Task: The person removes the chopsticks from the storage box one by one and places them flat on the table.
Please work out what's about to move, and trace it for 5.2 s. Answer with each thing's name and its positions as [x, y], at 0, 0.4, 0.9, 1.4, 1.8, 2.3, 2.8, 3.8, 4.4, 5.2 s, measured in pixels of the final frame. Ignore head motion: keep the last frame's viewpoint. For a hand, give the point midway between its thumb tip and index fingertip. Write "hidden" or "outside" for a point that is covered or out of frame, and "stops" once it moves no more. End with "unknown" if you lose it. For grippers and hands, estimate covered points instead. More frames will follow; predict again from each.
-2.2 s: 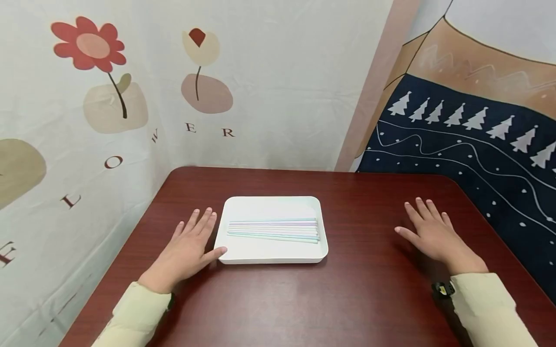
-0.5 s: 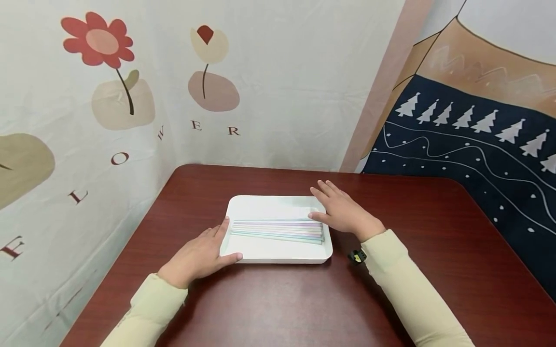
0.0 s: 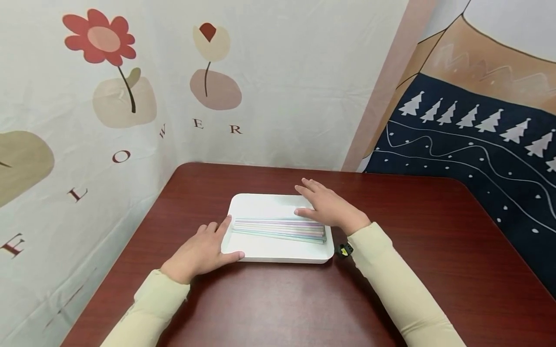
right hand: [288, 200] [281, 202] [270, 213] stops

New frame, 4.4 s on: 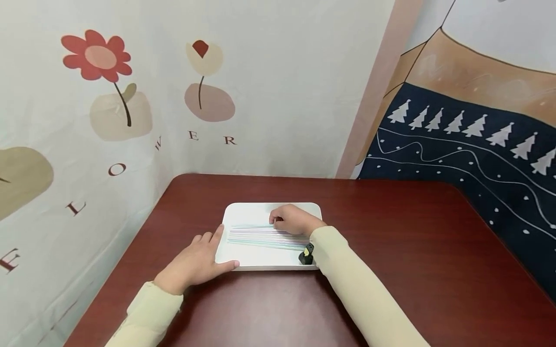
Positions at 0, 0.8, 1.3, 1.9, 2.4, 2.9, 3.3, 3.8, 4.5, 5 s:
light blue chopstick: [274, 226] [273, 224] [274, 222] [285, 206] [336, 198] [362, 206] [368, 209] stops
right hand: [267, 226] [266, 224] [265, 223] [276, 206] [326, 199] [353, 206] [360, 210] [360, 211] [300, 204] [268, 222]

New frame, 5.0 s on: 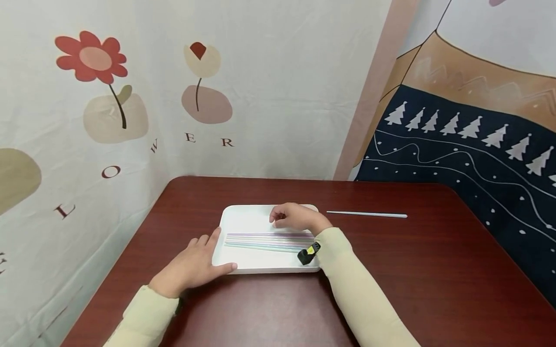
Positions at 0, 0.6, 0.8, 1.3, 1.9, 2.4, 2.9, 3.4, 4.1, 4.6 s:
cream white chopstick: [271, 232] [271, 232] [271, 232] [271, 232] [272, 233] [272, 232] [272, 230] [271, 228] [272, 228] [274, 218]

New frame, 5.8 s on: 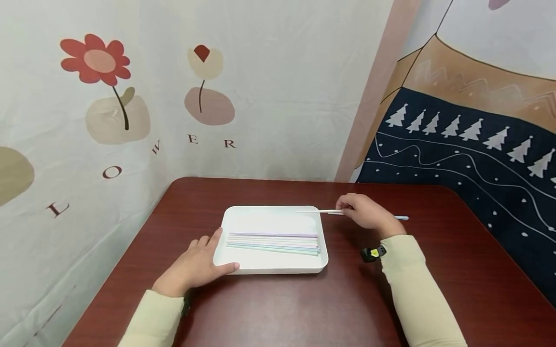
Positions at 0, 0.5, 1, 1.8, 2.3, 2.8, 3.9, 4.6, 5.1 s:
cream white chopstick: [341, 211] [366, 216] [377, 223] [371, 223] stops
right hand: [333, 211] [357, 217] [369, 224] [364, 223] [361, 223] [362, 224] [331, 208] [292, 207] [271, 222]

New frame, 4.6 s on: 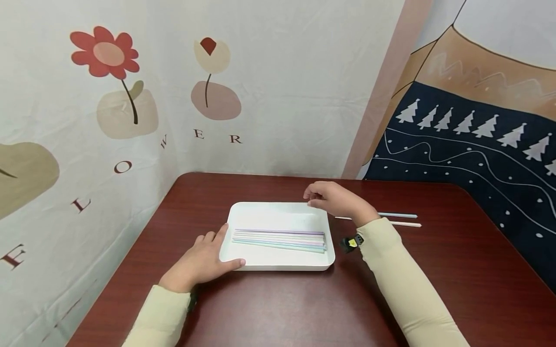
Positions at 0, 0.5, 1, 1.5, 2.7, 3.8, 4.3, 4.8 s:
light purple chopstick: [280, 231] [280, 231] [280, 231] [279, 231] [280, 226] [309, 206] [339, 207] [365, 212]
right hand: [299, 203] [278, 218] [271, 228] [272, 232] [272, 226] [298, 208] [330, 210] [357, 216]

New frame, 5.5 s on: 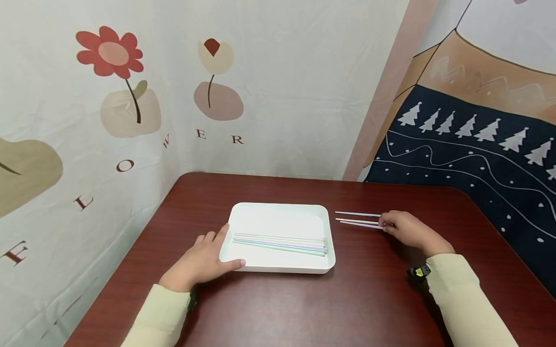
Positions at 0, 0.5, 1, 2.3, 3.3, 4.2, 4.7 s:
right hand: [375, 229] [374, 232] [373, 233] [319, 218] [279, 229] [273, 233] [272, 234]

